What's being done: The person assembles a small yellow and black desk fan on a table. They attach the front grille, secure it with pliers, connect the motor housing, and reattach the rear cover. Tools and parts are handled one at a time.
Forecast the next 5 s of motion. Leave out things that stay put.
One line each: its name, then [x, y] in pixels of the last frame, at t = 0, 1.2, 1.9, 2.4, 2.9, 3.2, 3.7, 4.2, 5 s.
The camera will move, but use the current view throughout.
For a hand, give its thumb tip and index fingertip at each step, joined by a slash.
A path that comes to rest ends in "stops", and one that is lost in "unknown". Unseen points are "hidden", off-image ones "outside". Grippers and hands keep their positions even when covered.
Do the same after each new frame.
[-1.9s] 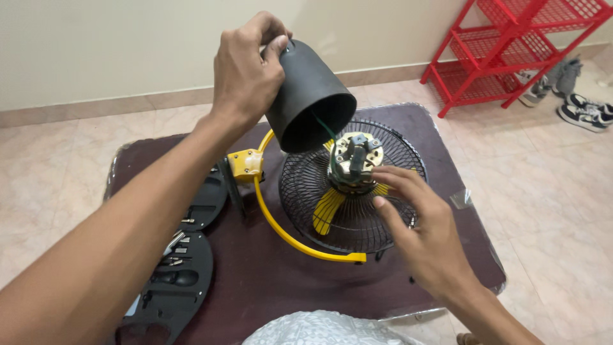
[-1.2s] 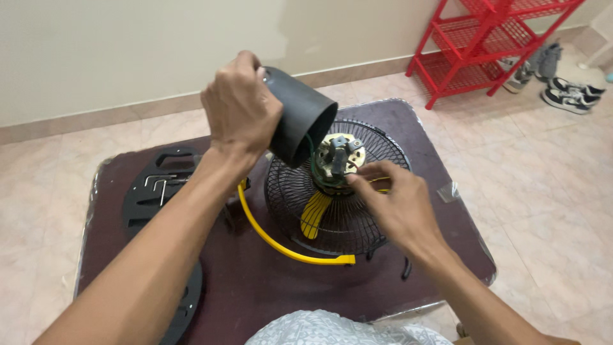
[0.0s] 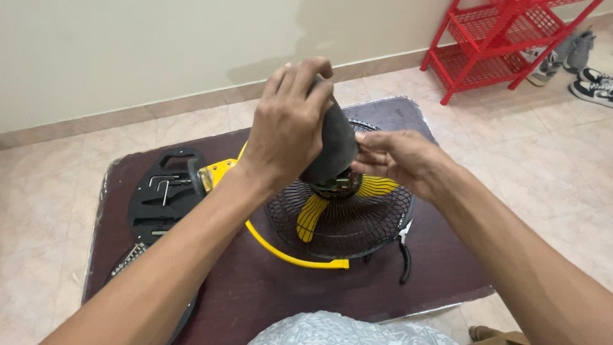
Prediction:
black motor cover: [330, 134] [330, 124] [346, 141] [343, 131] [352, 127] [344, 142] [348, 145] [330, 146] [336, 150]
yellow and black desk fan: [330, 196] [330, 196] [346, 194] [349, 193] [349, 195] [349, 195] [349, 195] [331, 199] [331, 191]
left hand: [325, 103]/[326, 92] [313, 83]/[310, 74] [322, 105]/[330, 89] [322, 90]/[324, 80] [387, 160]/[403, 130] [359, 172]/[383, 145] [365, 177]/[342, 109] [352, 180]/[315, 116] [356, 184]/[322, 125]
right hand: [360, 133]/[352, 139] [351, 186]/[363, 138] [337, 169]/[338, 134] [339, 182]/[345, 142] [382, 198]/[413, 128] [380, 208]/[399, 127] [342, 186]/[356, 117] [338, 186]/[352, 119] [351, 185]/[355, 125]

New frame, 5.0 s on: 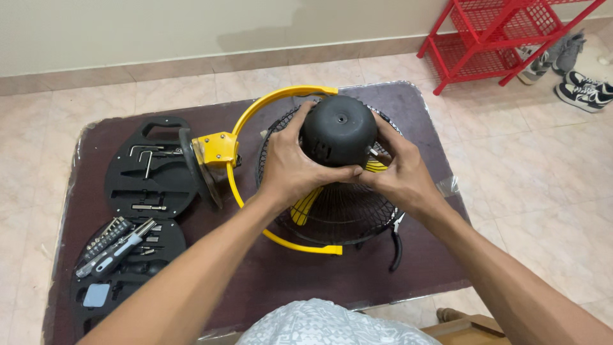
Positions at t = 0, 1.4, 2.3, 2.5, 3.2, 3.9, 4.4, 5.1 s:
left hand: [357, 172]/[326, 106] [354, 185]/[318, 125] [347, 190]/[321, 122] [345, 188]/[322, 120] [344, 202]/[289, 135] [345, 199]/[290, 134] [189, 189]/[187, 186] [184, 156]/[180, 148]
right hand: [350, 173]/[360, 109] [333, 158]/[358, 100] [374, 194]/[385, 159] [334, 182]/[377, 113] [323, 176]/[357, 109] [318, 175]/[357, 114] [365, 194]/[414, 148] [372, 227]/[391, 205]

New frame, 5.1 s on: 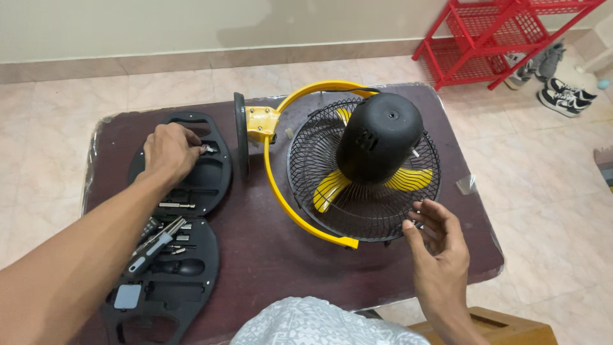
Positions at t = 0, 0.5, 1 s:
small metal screw: [208, 149] [198, 143] [151, 159]
left hand: [202, 151]/[197, 142] [192, 144]/[187, 140] [141, 163]/[137, 159]
right hand: [407, 224]/[423, 203] [379, 216]/[386, 193] [159, 168]/[161, 150]

